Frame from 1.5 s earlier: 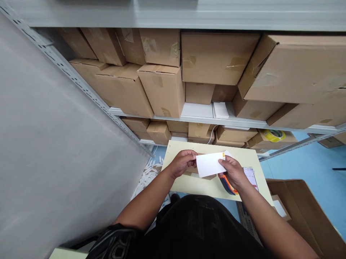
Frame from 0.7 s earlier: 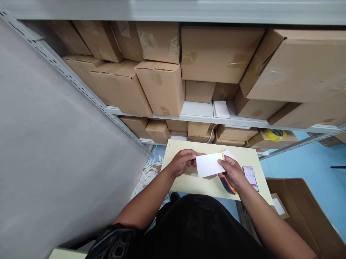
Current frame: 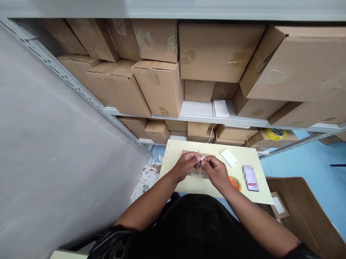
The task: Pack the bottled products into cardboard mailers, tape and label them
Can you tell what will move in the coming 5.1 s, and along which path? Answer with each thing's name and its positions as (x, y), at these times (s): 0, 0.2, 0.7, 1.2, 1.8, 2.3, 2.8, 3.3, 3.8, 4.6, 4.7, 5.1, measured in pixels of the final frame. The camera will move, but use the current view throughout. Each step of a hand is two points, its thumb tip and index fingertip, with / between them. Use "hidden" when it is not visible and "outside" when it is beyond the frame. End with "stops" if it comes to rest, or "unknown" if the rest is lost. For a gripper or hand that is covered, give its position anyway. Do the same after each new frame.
white shipping label: (202, 161) (201, 161) (200, 159) (208, 153) (207, 154) (209, 156) (210, 157) (206, 157) (204, 154) (206, 156) (207, 155) (200, 162)
left hand: (202, 157)/(200, 161) (202, 159)/(200, 163) (199, 161)/(198, 161) (200, 160)/(200, 161) (199, 162)/(199, 164) (200, 167)/(199, 168) (200, 168)/(199, 169) (199, 168)/(197, 168) (201, 165)/(199, 167) (202, 168)/(202, 166) (203, 168)/(203, 166) (191, 163)/(190, 165)
right hand: (202, 162)/(202, 165) (200, 161)/(200, 165) (202, 167)/(198, 159) (204, 168)/(200, 157) (203, 170)/(199, 160) (204, 173)/(199, 163) (205, 174)/(199, 165) (203, 172)/(200, 164) (201, 166)/(200, 165) (206, 164)/(204, 167) stops

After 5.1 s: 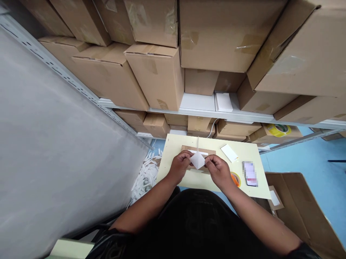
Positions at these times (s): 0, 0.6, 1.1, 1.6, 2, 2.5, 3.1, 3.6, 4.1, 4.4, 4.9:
white shipping label: (201, 160) (188, 166) (193, 156) (198, 154) (201, 158) (199, 157) (197, 157) (198, 157) (195, 152) (194, 152) (241, 171)
label backing paper: (194, 160) (151, 175) hidden hidden hidden hidden hidden hidden hidden hidden hidden
small taped cardboard mailer: (198, 158) (198, 158) (198, 158) (198, 158) (198, 158) (198, 158) (197, 159) (198, 159) (195, 156) (193, 156) (241, 176)
left hand: (191, 160)/(190, 162) (148, 175)/(147, 177) (129, 189)/(127, 188) (179, 151)/(182, 160) (189, 157)/(190, 157) (189, 155)/(188, 157) (183, 156)/(182, 151) (185, 158)/(184, 157) (177, 153)/(179, 151) (175, 150)/(178, 147) (219, 160)/(220, 155)
right hand: (206, 161)/(205, 164) (198, 160)/(198, 164) (202, 154)/(203, 158) (209, 161)/(206, 160) (216, 163)/(217, 164) (210, 162)/(210, 162) (211, 162)/(210, 162) (214, 161)/(212, 159) (214, 157)/(211, 154) (214, 163)/(212, 160) (265, 195)/(260, 186)

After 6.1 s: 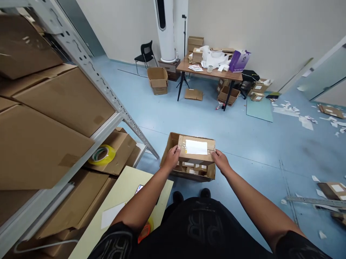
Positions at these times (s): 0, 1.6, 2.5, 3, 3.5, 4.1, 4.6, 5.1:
left hand: (179, 148)/(181, 146) outside unknown
right hand: (212, 152)/(210, 149) outside unknown

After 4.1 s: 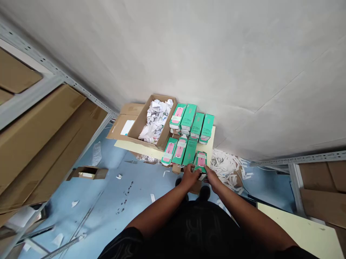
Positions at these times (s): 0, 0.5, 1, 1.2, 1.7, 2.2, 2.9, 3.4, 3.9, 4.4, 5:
green product box: (201, 163) (201, 161) (201, 162) (202, 162) (203, 164) (203, 162) (214, 165) (287, 232) outside outside outside
left hand: (199, 169)/(195, 167) (193, 160)/(195, 158) (200, 158)/(195, 159) (196, 160)/(196, 160) (212, 172)/(200, 159) (207, 169)/(200, 161) (210, 163)/(211, 158) (263, 225)/(275, 215) outside outside outside
right hand: (204, 165)/(201, 169) (209, 157)/(206, 158) (209, 159)/(204, 158) (208, 156)/(206, 158) (210, 160)/(208, 166) (212, 167)/(208, 160) (215, 171)/(215, 161) (265, 229)/(277, 225) outside outside outside

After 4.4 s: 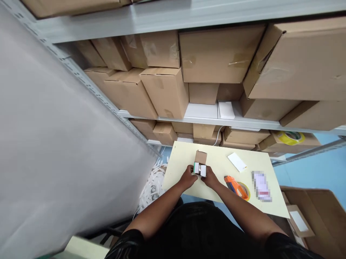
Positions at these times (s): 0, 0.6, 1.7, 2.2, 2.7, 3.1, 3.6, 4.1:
green product box: (200, 168) (193, 160) (201, 167) (202, 164) (195, 163) (160, 175) stops
pink bottle: hidden hidden (202, 167) (202, 163) (187, 152) (196, 163) stops
left hand: (197, 177)/(195, 168) (198, 166)/(196, 161) (203, 174)/(201, 166) (203, 170)/(203, 158) (181, 147)/(182, 137) (188, 146)/(193, 137) (194, 155)/(196, 148) (195, 152)/(197, 147)
right hand: (204, 177)/(201, 166) (200, 170)/(203, 161) (202, 176)/(202, 164) (202, 173)/(203, 166) (199, 171)/(205, 154) (199, 168)/(193, 161) (201, 166)/(194, 163) (200, 169)/(195, 161)

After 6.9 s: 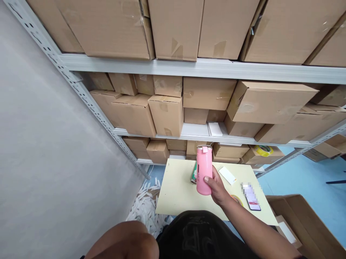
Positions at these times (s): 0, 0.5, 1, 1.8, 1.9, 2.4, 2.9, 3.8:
right hand: (205, 176)/(203, 167) (206, 174)/(205, 165) (210, 166)/(205, 160) (206, 168)/(205, 161) (206, 167)/(208, 158) (206, 166)/(207, 159) (208, 165)/(205, 158) (214, 164)/(210, 156)

